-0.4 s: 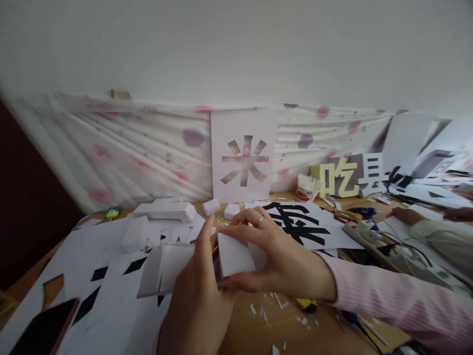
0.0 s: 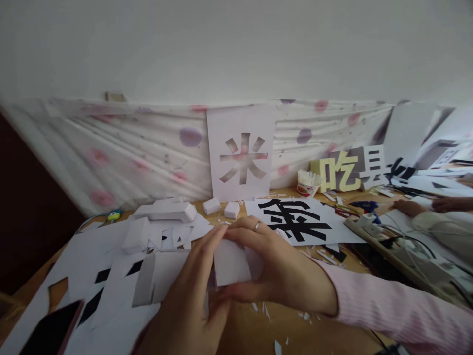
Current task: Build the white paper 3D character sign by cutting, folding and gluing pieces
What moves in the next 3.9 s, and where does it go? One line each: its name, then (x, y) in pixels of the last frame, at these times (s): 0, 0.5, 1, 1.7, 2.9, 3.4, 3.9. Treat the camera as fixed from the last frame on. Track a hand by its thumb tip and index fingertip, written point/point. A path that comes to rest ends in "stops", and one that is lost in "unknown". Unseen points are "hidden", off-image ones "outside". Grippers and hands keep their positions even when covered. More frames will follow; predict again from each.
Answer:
white 3D paper character: (196, 273) (203, 263) (213, 257) (216, 251) hidden (213, 263) (205, 265)
small white square piece: (231, 262) (242, 258) (252, 244) (247, 242) (243, 239) (239, 245) (234, 247)
left hand: (216, 282)/(222, 232) (219, 268)/(229, 233) (250, 258)/(253, 233) (229, 247)/(253, 237) unknown
right hand: (220, 303)/(213, 235) (239, 295)/(232, 235) (259, 261)/(256, 234) (264, 255)/(272, 254) (266, 251)/(273, 266) (256, 242)/(256, 258) (251, 238)/(250, 258)

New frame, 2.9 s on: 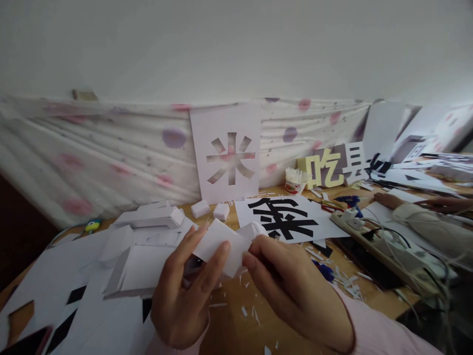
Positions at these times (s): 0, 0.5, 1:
small white square piece: (222, 248) (218, 254) (214, 257)
right hand: (246, 260)/(254, 276) (236, 250)/(237, 267) (231, 246)/(231, 267)

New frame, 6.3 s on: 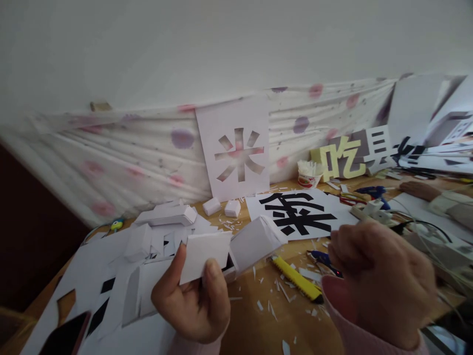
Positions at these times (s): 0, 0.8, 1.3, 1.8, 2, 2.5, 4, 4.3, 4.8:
white 3D paper character: (211, 268) (214, 264) (217, 261) (216, 258) (219, 255) (222, 253) (222, 260) stops
small white square piece: (205, 256) (209, 257) (209, 248) (199, 240) (211, 240) (219, 248) (237, 249) stops
right hand: (361, 217)/(377, 268) (240, 235)/(224, 236) (263, 223)/(253, 228) (245, 254)/(248, 221) (248, 250)/(250, 220) (249, 253)/(252, 222) (263, 248)/(264, 225) stops

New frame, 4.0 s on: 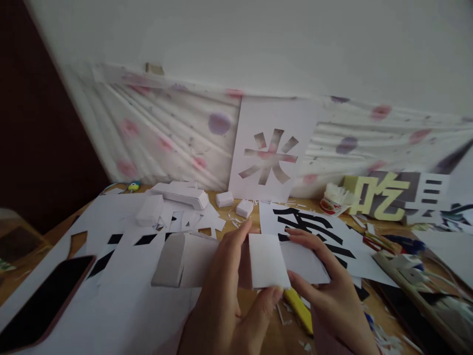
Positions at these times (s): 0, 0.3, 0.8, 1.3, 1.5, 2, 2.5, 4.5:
white 3D paper character: (240, 262) (241, 261) (240, 263) (240, 262) (239, 261) (247, 251) (256, 243) (263, 253)
small white square piece: (268, 260) (269, 260) (272, 261) (272, 262) (271, 260) (238, 239) (228, 226) (227, 225)
left hand: (266, 279)/(246, 227) (268, 278)/(253, 233) (279, 282)/(262, 233) (278, 286)/(261, 235) (275, 282)/(258, 234) (245, 245)/(229, 214) (231, 228)/(221, 200) (239, 230)/(214, 218)
right hand: (284, 265)/(291, 241) (284, 263)/(290, 241) (285, 262)/(290, 242) (286, 262)/(291, 240) (284, 265)/(290, 240) (271, 272)/(287, 236) (280, 268)/(303, 235) unknown

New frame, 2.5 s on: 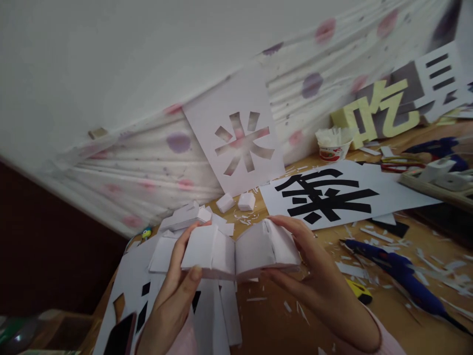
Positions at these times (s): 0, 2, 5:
white 3D paper character: (229, 252) (234, 262) (258, 275)
small white square piece: (200, 248) (194, 250) (218, 241)
left hand: (195, 252)/(189, 224) (204, 250)/(182, 248) (250, 271)/(238, 238)

